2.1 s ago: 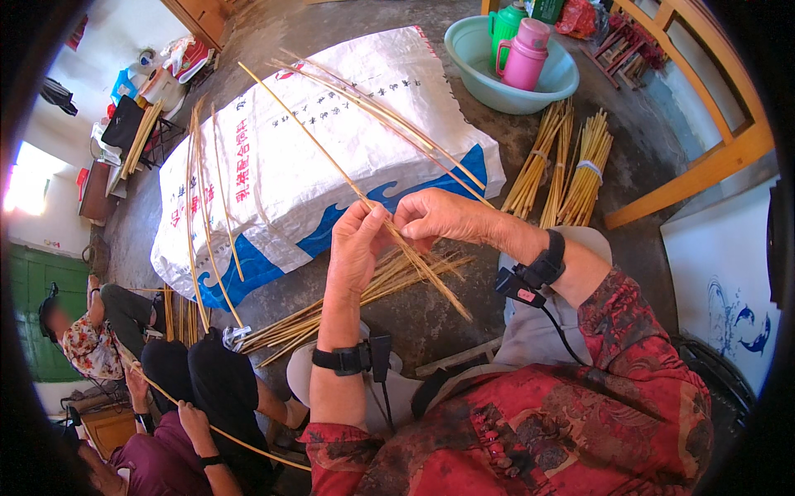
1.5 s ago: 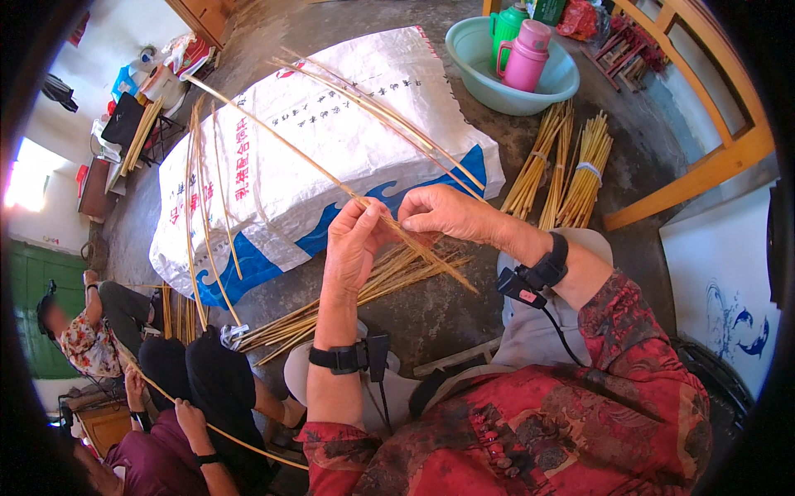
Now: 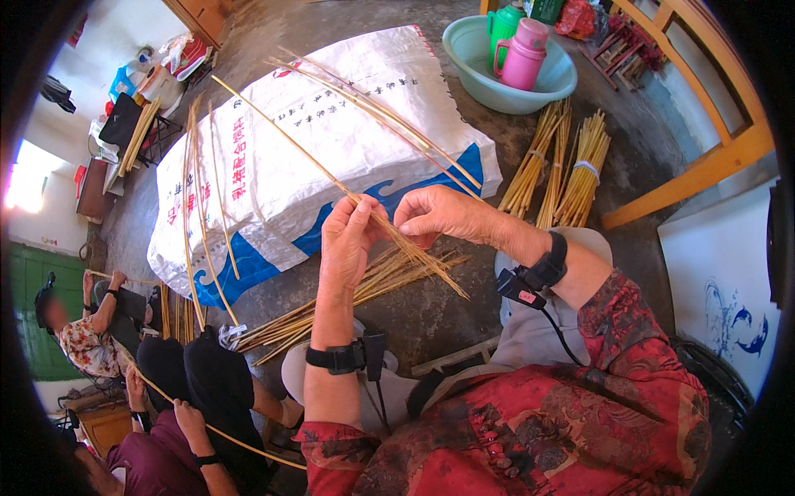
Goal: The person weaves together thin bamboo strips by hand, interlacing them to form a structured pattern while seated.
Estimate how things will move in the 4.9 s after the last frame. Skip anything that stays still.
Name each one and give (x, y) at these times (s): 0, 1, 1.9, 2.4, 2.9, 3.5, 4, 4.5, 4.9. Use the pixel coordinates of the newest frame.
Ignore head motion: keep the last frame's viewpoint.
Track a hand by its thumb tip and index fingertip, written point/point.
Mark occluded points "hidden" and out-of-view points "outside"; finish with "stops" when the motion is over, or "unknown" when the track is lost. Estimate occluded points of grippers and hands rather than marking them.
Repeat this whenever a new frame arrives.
thin straw stalk with short frayed tip: (338, 184) (336, 176) (331, 179) (344, 174) (342, 168) (337, 161) (325, 175) (323, 163) (330, 165)
left hand: (362, 202)/(373, 203) (372, 209)/(375, 200) (375, 209)/(378, 195) (376, 209)/(382, 198) (379, 210)/(381, 203) (381, 213)/(383, 206) (365, 212)/(370, 201) (382, 221)/(382, 206) (386, 226)/(385, 211)

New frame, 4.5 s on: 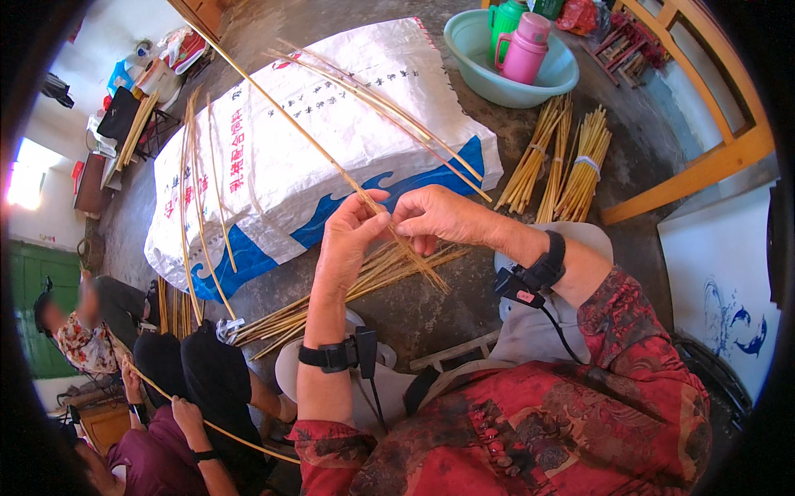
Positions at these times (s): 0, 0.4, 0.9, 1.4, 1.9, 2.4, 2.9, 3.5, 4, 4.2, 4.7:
thin straw stalk with short frayed tip: (323, 153) (330, 155) (332, 166) (330, 169) (324, 169) (325, 165) (334, 165) (338, 167) (332, 153) (335, 163) (333, 169)

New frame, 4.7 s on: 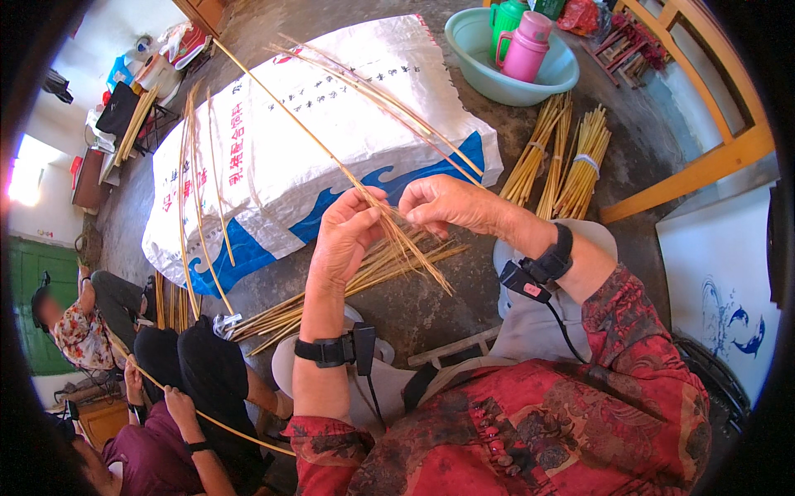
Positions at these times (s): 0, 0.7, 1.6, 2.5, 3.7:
thin straw stalk with short frayed tip: (335, 160) (331, 151) (331, 157) (336, 168) (352, 205)
left hand: (378, 209)/(381, 194) (377, 198)/(380, 185) (386, 216)/(388, 196) (384, 217)/(385, 205) (376, 224)/(380, 219)
right hand: (413, 220)/(408, 219) (405, 227)/(407, 226) (400, 214)/(403, 222) (397, 218)/(399, 220) (394, 220)/(397, 225)

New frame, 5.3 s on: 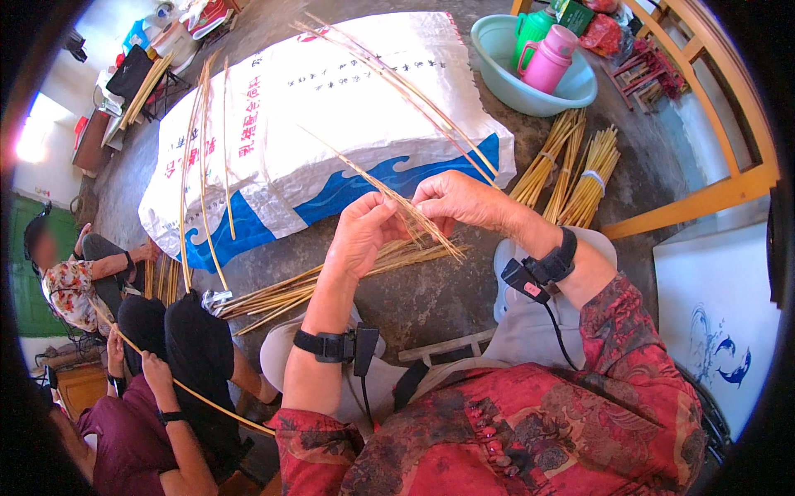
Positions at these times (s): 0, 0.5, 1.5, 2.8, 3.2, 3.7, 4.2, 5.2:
thin straw stalk with short frayed tip: (376, 184) (374, 187) (375, 187) (366, 189) (378, 111) (480, 141) (542, 129) (342, 77)
left hand: (393, 199)/(397, 207) (402, 211)/(405, 208) (401, 210)/(405, 210) (374, 190)/(389, 187) (388, 188)/(399, 186) (364, 206)/(356, 202) (277, 194)/(252, 175) (330, 232)/(319, 211)
right hand: (417, 210)/(418, 217) (414, 214)/(418, 222) (412, 213)/(414, 214) (419, 235)/(419, 237) (436, 229)/(429, 222) (518, 144)/(519, 118) (564, 149)/(563, 144) (444, 95)/(444, 97)

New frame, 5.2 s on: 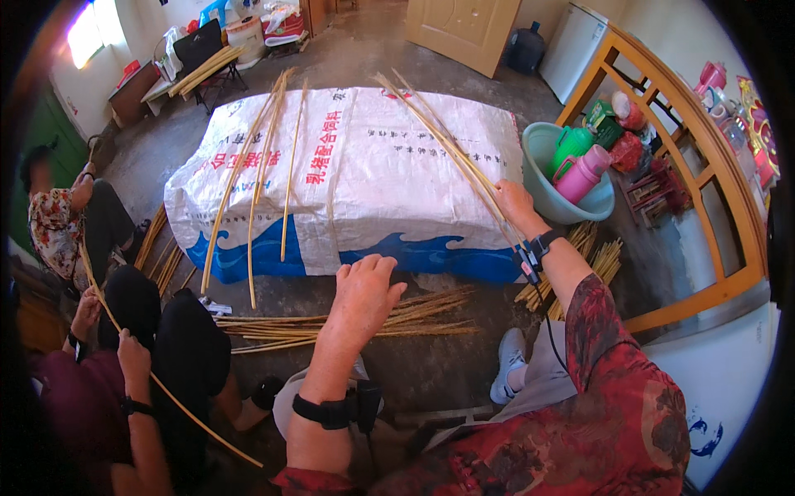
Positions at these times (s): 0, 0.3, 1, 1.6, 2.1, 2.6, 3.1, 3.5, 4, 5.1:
thin straw stalk with short frayed tip: (457, 154) (490, 182) stops
straw stalk with long bushy tassel: hidden hidden hidden hidden hidden hidden hidden (351, 316) (392, 320) (530, 276)
left hand: (399, 285)/(392, 263) (391, 273)/(379, 253) (372, 271)/(362, 258) (380, 276)/(371, 263) (383, 277)/(374, 265) (383, 279)/(374, 267) (382, 289)/(372, 274) (389, 290)/(380, 277) (405, 288)/(395, 275) (468, 314)/(462, 302)
right hand: (499, 190)/(498, 192) (500, 194)/(499, 186) (437, 299)/(435, 298) (427, 323)/(421, 319) (424, 335)/(420, 331) (422, 319)/(419, 317) (418, 304)/(415, 302) (420, 302)/(418, 300) (425, 331)/(427, 326) (681, 259)/(678, 257)

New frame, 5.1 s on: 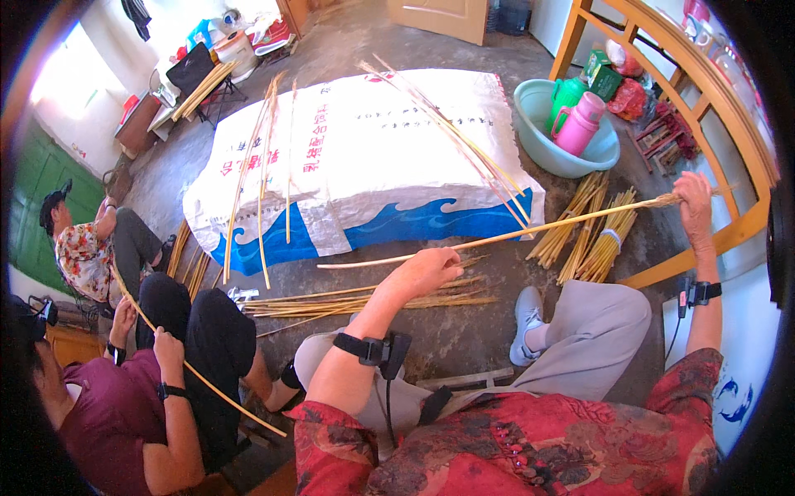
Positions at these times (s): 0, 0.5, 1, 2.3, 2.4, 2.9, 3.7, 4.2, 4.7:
straw stalk with long bushy tassel: (528, 231) (491, 124) (431, 158) (426, 199) stops
left hand: (460, 272)/(455, 261) (466, 264)/(463, 254) (430, 184)/(448, 179) (427, 193)/(427, 203) (429, 194)/(429, 204) (419, 188)/(428, 199) (438, 194)/(431, 210) (436, 195)/(429, 212) (435, 200)/(429, 213)
right hand: (684, 196)/(681, 194) (670, 210)/(666, 202) (479, 240)/(462, 243) (448, 221)/(438, 227) (445, 217)/(439, 225) (444, 218)/(437, 226) (444, 224)/(441, 227) stops

